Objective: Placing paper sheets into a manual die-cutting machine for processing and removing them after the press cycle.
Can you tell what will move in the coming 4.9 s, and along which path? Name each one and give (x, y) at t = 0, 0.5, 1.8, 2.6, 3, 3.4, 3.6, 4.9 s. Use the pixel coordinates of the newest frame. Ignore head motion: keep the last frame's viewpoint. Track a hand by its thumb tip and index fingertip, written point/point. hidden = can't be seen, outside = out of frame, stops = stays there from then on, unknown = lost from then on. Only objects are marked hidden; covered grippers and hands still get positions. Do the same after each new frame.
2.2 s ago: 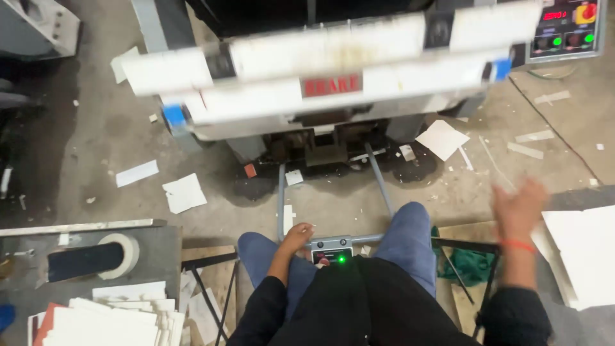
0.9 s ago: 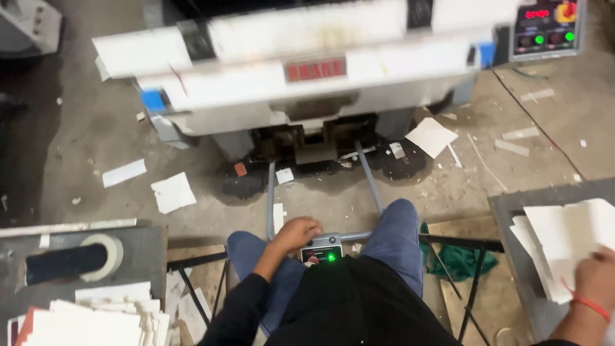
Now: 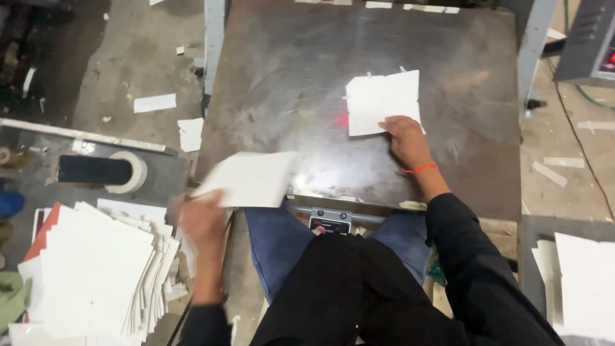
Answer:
white paper sheet: (248, 179) (82, 270) (82, 288) (82, 288) (82, 288) (82, 288) (82, 288) hidden
white paper sheet: (383, 103) (378, 109) hidden hidden (387, 65) (365, 155) (231, 182) (102, 247)
white paper sheet: (590, 288) (590, 288) (590, 288) outside (556, 128) (400, 111) (384, 102) outside
left hand: (215, 205)/(217, 195) (127, 291)/(116, 292) (316, 208)/(313, 207) (338, 222)/(340, 217) (398, 145)/(400, 141) (360, 209)/(366, 174) (195, 217)/(199, 202) (324, 197)/(324, 197)
right hand: (395, 133)/(382, 125) (390, 139)/(380, 128) (581, 296)/(593, 285) (589, 300)/(597, 290) (539, 182)/(544, 162) (407, 144)/(395, 132) (400, 132)/(387, 124) (560, 204)/(600, 208)

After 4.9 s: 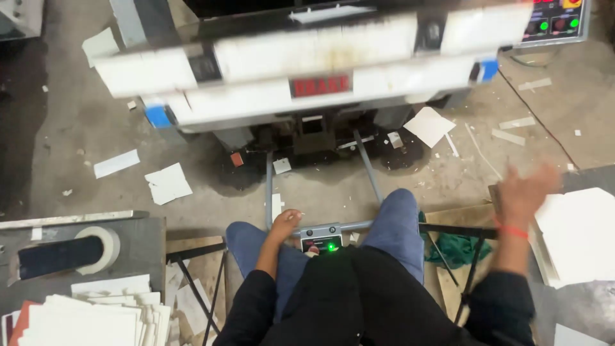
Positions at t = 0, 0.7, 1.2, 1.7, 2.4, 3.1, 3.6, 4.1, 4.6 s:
white paper sheet: (332, 13) (332, 13) (332, 13) (332, 13) hidden hidden hidden (99, 300) (99, 300)
white paper sheet: (578, 235) (578, 240) (572, 227) (515, 126) (326, 103) (334, 117) hidden hidden hidden
left hand: (301, 216)/(302, 215) (262, 217)/(270, 219) (312, 242)/(308, 248) (353, 164)/(354, 165) unknown
right hand: (505, 170)/(538, 165) (548, 243)/(550, 250) (549, 238)/(556, 246) (514, 179)/(514, 157) (349, 130)/(336, 126) (315, 139)/(317, 127) (492, 166)/(506, 152) (528, 243)/(552, 252) (548, 253)/(546, 254)

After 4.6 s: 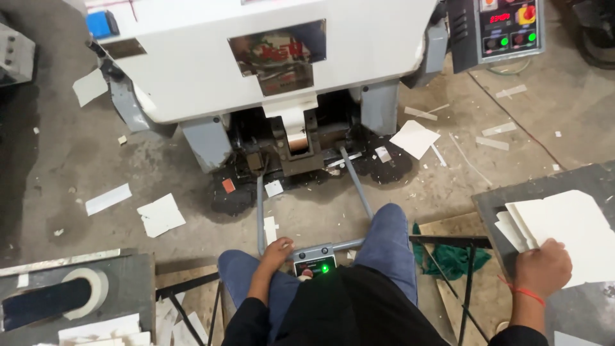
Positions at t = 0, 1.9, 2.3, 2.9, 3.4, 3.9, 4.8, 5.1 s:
white paper sheet: hidden outside (77, 340) (77, 340) (77, 340) (77, 340) (77, 340) hidden
white paper sheet: (567, 235) (311, 136) (311, 90) hidden hidden hidden (210, 218) outside
white paper sheet: hidden (544, 221) (544, 221) (544, 221) (568, 241) (555, 230) (302, 133) (303, 133)
left hand: (294, 245)/(292, 243) (145, 336)/(152, 326) (306, 254)/(301, 250) (261, 251)/(261, 250) (296, 247)/(292, 244) (295, 247)/(295, 241) (221, 267)/(227, 248) outside
right hand: (541, 256)/(540, 257) (316, 160)/(314, 145) (316, 116)/(318, 99) (506, 237)/(556, 238) (539, 251)/(545, 257) (542, 254)/(541, 245) (332, 152)/(319, 150) (333, 151)/(320, 148)

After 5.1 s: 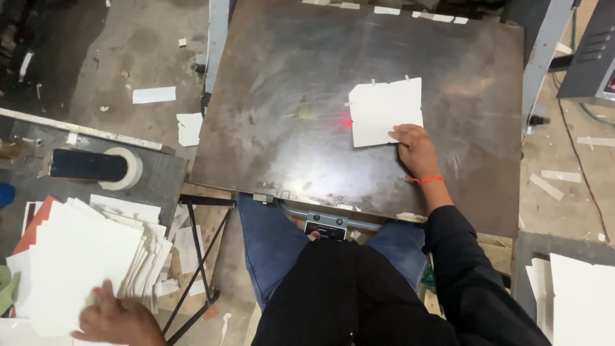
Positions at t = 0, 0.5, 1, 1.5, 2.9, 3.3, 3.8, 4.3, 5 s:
white paper sheet: (79, 267) (92, 269) (92, 269) (92, 269) (92, 269) (92, 269) hidden hidden hidden
white paper sheet: (386, 112) (383, 114) (417, 10) hidden (405, 110) (318, 176) (80, 267) (103, 253) (103, 253)
white paper sheet: (584, 304) (584, 304) (584, 304) (584, 304) (539, 169) (388, 114) (380, 108) (406, 74) hidden
white paper sheet: hidden hidden hidden hidden (593, 304) (593, 304) (593, 304) (593, 304) (614, 304)
left hand: (113, 295)/(114, 284) (234, 264)/(234, 253) (243, 207)/(238, 198) (313, 208)/(312, 207) (392, 166)/(392, 147) (280, 208)/(290, 192) (126, 306)/(113, 300) (281, 215)/(277, 208) (322, 207)/(320, 206)
right hand: (403, 140)/(391, 132) (359, 153)/(380, 116) (333, 94)/(336, 74) (581, 272)/(587, 271) (511, 221)/(520, 198) (399, 147)/(386, 136) (394, 142)/(386, 127) (381, 95)/(400, 71) (554, 299)/(571, 317)

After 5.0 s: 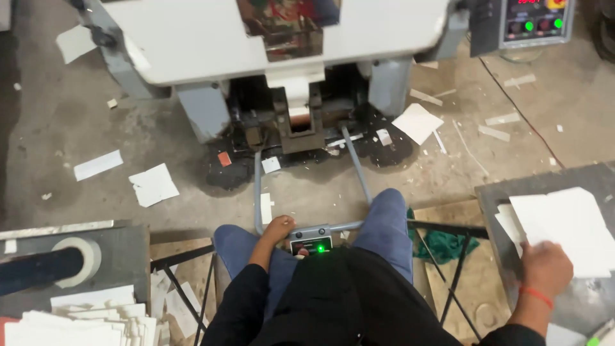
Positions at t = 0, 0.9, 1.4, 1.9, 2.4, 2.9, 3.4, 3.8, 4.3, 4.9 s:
white paper sheet: hidden hidden (320, 114) (184, 215) outside outside stops
white paper sheet: (567, 231) (568, 233) (399, 112) (317, 112) (311, 113) (317, 68) hidden hidden hidden (322, 113)
white paper sheet: hidden hidden (553, 231) (553, 231) (553, 231) (553, 231) (553, 231) (558, 238) (569, 239) (416, 112)
left hand: (296, 222)/(295, 222) (294, 220)/(299, 216) (342, 159)/(338, 142) (183, 250)/(185, 234) outside (291, 243)/(287, 237) (300, 221)/(299, 223) (297, 227)/(295, 228) (298, 224)/(296, 222) (340, 158)/(337, 145)
right hand: (523, 242)/(541, 254) (545, 249)/(545, 250) (407, 156)/(399, 135) (342, 137)/(327, 131) (328, 146)/(322, 129) (306, 105)/(309, 82) (521, 223)/(560, 236) (528, 243)/(549, 247) (543, 249)/(543, 252) (426, 158)/(418, 136)

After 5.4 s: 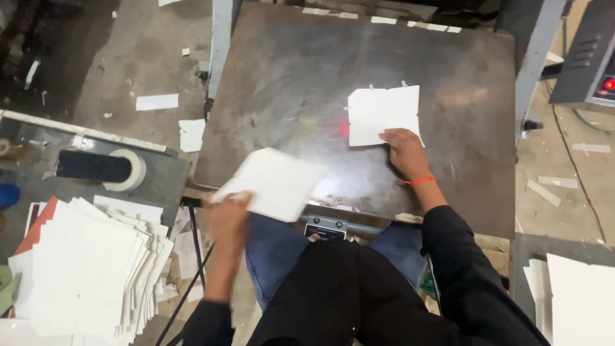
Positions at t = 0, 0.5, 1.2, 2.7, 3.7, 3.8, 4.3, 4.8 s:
white paper sheet: (272, 184) (81, 267) (75, 265) (75, 265) hidden hidden hidden hidden
white paper sheet: (383, 115) (380, 113) (412, 27) (412, 27) (111, 245) (73, 280) (95, 263) (95, 263)
white paper sheet: (583, 303) (583, 303) (583, 303) hidden (385, 118) (384, 118) (393, 114) hidden
left hand: (242, 210)/(248, 198) (126, 298)/(116, 291) (323, 224)/(325, 218) (344, 225)/(345, 222) (112, 286)/(113, 273) (112, 305)/(110, 295) (242, 222)/(243, 214) (323, 215)/(321, 210)
right hand: (394, 144)/(381, 137) (383, 146)/(378, 132) (461, 108)/(472, 90) unknown

